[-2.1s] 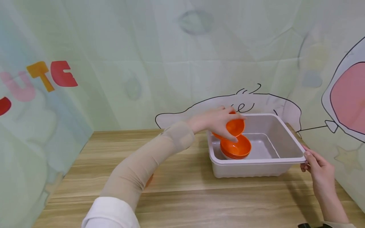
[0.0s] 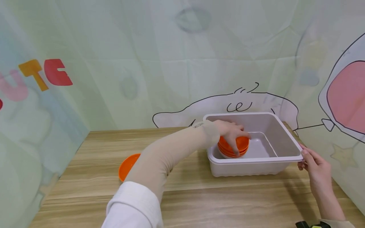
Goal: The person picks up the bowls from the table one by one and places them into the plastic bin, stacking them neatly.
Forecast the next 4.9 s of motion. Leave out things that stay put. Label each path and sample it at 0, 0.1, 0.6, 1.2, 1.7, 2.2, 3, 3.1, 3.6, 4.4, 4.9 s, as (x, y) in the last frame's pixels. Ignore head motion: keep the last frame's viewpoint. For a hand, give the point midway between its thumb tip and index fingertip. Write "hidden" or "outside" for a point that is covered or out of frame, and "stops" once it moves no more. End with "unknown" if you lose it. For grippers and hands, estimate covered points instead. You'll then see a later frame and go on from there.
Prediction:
left hand: (238, 146) (238, 147) (239, 148) (240, 144) (244, 139) (242, 137) (231, 139) (230, 140) (220, 142) (201, 145) (191, 148)

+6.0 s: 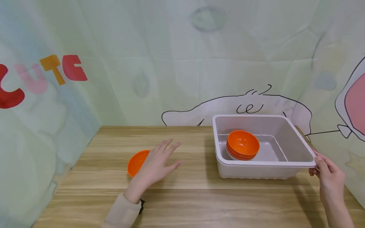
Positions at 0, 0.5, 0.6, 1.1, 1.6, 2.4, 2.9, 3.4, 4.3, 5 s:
orange bowl: (142, 165) (142, 165) (142, 165) (142, 165) (142, 165) (145, 164) (145, 164) (146, 163) (154, 159) (164, 155)
left hand: (175, 152) (168, 154) (167, 154) (160, 158) (157, 159) (154, 161) (152, 162) (153, 162) (161, 159) (171, 156)

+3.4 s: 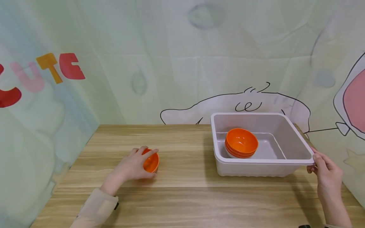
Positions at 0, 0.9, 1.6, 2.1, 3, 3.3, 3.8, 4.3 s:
orange bowl: (144, 161) (152, 157) (162, 154) (170, 150) (183, 144) (188, 141) (196, 137) (207, 134)
left hand: (151, 161) (159, 158) (169, 154) (177, 152) (190, 145) (194, 143) (202, 140) (212, 137)

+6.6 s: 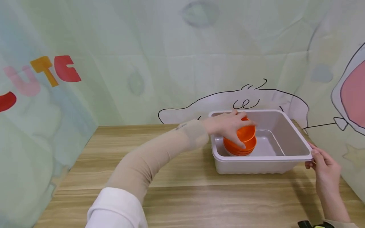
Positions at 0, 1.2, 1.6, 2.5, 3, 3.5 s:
orange bowl: (240, 129) (243, 134) (242, 136) stops
left hand: (244, 136) (245, 143) stops

